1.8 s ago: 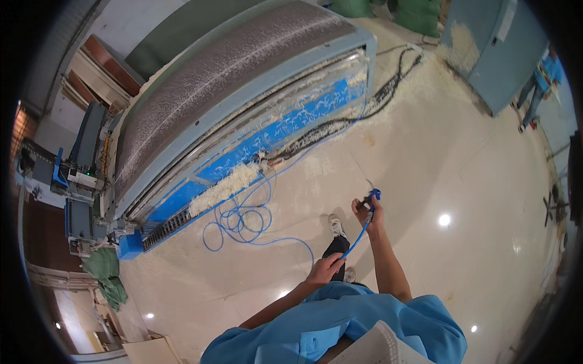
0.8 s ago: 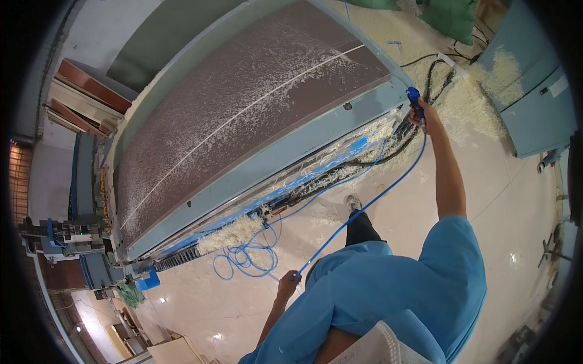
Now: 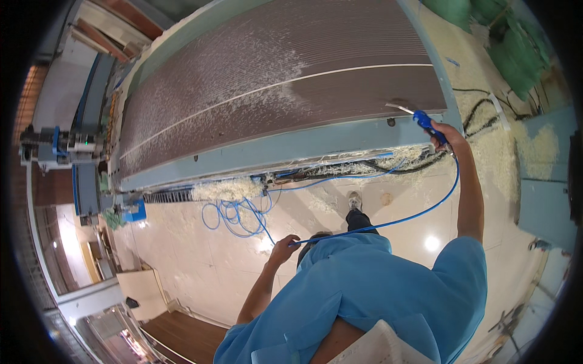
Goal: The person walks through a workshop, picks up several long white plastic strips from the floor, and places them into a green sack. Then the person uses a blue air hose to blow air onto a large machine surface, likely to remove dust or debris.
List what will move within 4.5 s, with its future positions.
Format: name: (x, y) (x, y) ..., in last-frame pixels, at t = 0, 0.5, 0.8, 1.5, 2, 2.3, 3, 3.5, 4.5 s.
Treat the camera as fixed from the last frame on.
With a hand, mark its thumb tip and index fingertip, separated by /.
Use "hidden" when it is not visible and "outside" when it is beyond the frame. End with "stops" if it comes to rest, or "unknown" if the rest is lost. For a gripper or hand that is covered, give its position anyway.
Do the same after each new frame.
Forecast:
blue air blow gun: (424, 121) (390, 56) (335, 77) (283, 108) (258, 81) (217, 104) (235, 60) (193, 115) (180, 96)
long blue air hose: (297, 242) (298, 250) (298, 265) (257, 272) (236, 261) (219, 253) (208, 235) (213, 252) (178, 237)
left hand: (299, 245)/(298, 240) (299, 253)/(299, 250) (300, 266)/(299, 263) (258, 272)/(259, 271) (236, 262)/(239, 262) (220, 253)/(222, 253) (208, 233)/(211, 235) (212, 251)/(215, 252) (178, 236)/(182, 238)
right hand: (434, 119)/(429, 131) (394, 54)/(388, 61) (342, 74)/(343, 86) (288, 106)/(290, 117) (261, 79)/(257, 87) (219, 100)/(225, 109) (238, 60)/(235, 65) (193, 112)/(200, 119) (181, 95)/(179, 101)

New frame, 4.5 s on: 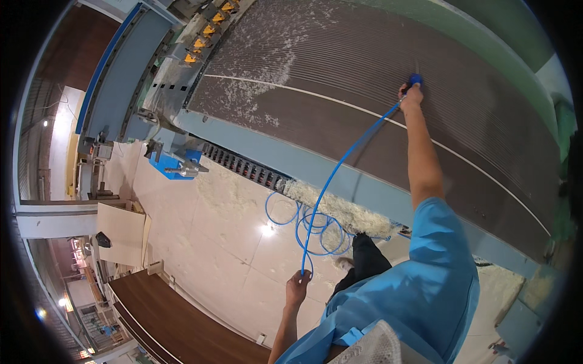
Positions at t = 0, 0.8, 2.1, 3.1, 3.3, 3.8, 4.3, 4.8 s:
blue air blow gun: (414, 82) (345, 84) (307, 22) (338, 103) (343, 225) (462, 302) outside outside
long blue air hose: (303, 272) (312, 250) (302, 141) (338, 246) (320, 295) (276, 340) (300, 359) (332, 363)
left hand: (307, 274)/(308, 275) (312, 250)/(309, 247) (296, 107)/(278, 97) (344, 253)/(348, 251) (324, 298)/(322, 293) (278, 341)/(276, 340) (302, 360)/(301, 357) outside/(332, 362)
right hand: (418, 83)/(407, 85) (351, 82)/(357, 95) (308, 22)/(301, 27) (345, 102)/(342, 114) (350, 229)/(351, 230) (461, 303)/(452, 302) outside outside

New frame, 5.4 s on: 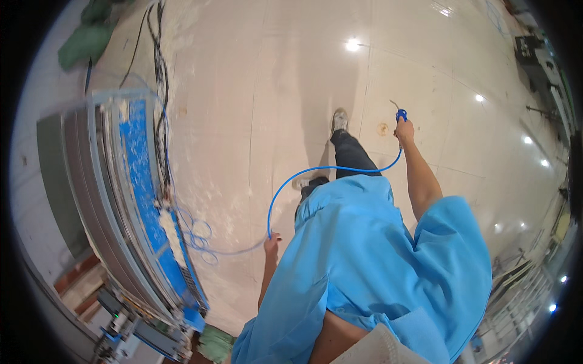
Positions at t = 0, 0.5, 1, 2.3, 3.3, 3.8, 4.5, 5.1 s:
blue air blow gun: (401, 116) (444, 108) (436, 49) outside outside outside outside (314, 9)
long blue air hose: (270, 234) (267, 116) (276, 58) outside outside (474, 12) (451, 7) (441, 17)
left hand: (274, 232)/(279, 234) (271, 117)/(275, 119) (280, 57)/(279, 62) outside outside (469, 5)/(469, 11) outside/(441, 4) (438, 15)/(437, 15)
right hand: (402, 115)/(400, 124) (445, 106)/(440, 112) (437, 48)/(437, 56) outside outside outside outside (318, 3)/(307, 9)

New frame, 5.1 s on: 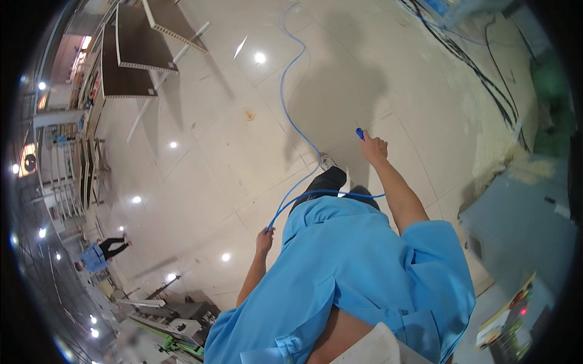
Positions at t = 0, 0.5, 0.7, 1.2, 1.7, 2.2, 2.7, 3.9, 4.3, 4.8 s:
blue air blow gun: (361, 134) (296, 74) (276, 55) (258, 15) (219, 10) outside outside outside outside outside
long blue air hose: (269, 228) (229, 143) (222, 117) (213, 81) (172, 21) outside outside outside outside outside
left hand: (271, 227)/(274, 229) (228, 136)/(233, 137) (222, 109)/(227, 112) (212, 75)/(217, 79) (174, 15)/(179, 16) outside outside outside outside outside
right hand: (362, 140)/(367, 132) (301, 77)/(302, 73) (280, 57)/(280, 54) (261, 17)/(263, 14) (221, 10)/(223, 9) outside outside outside outside outside

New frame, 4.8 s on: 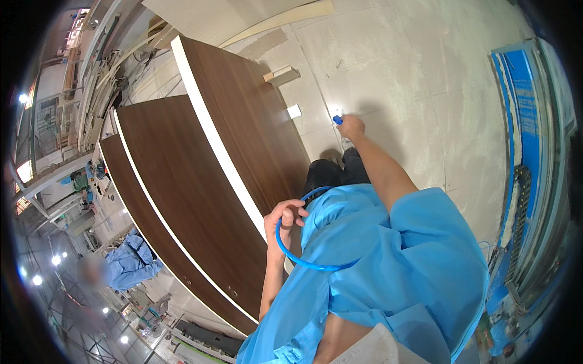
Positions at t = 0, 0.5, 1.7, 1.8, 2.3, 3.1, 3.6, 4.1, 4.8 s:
blue air blow gun: (338, 120) (307, 79) (361, 27) (358, 12) (385, 22) (364, 111) (390, 127) (358, 145) (379, 185)
long blue air hose: (278, 227) (255, 173) (271, 55) (276, 46) (273, 54) (265, 98) (312, 81) (372, 72) (414, 95)
left hand: (289, 210)/(302, 204) (262, 154)/(276, 157) (287, 45)/(290, 56) (291, 36)/(294, 49) (289, 45)/(290, 55) (282, 95)/(282, 98) (330, 87)/(329, 86) (379, 88)/(374, 87) (411, 107)/(408, 106)
right hand: (339, 127)/(344, 124) (311, 82)/(313, 81) (360, 31)/(364, 28) (358, 16)/(362, 13) (384, 24)/(389, 25) (365, 116)/(366, 116) (388, 129)/(388, 130) (358, 151)/(354, 144) (376, 188)/(377, 181)

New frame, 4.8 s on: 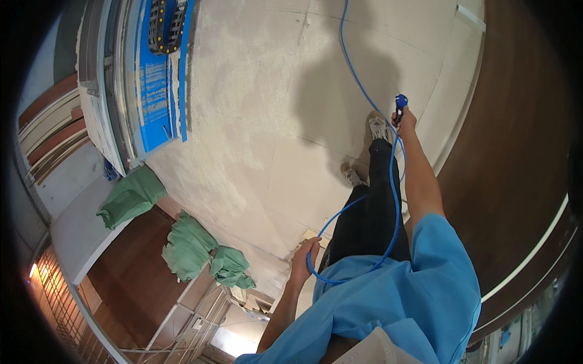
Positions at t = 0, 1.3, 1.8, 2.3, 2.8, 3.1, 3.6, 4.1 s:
blue air blow gun: (400, 104) (347, 156) (431, 99) (430, 1) outside hidden hidden hidden
long blue air hose: (309, 258) (274, 267) (235, 235) (251, 173) (235, 22) outside hidden hidden
left hand: (317, 244)/(319, 239) (275, 258)/(275, 253) (226, 230)/(227, 223) (258, 143)/(260, 136) outside outside unknown
right hand: (406, 104)/(399, 109) (350, 152)/(348, 160) (437, 101)/(428, 104) (435, 0)/(428, 5) outside unknown

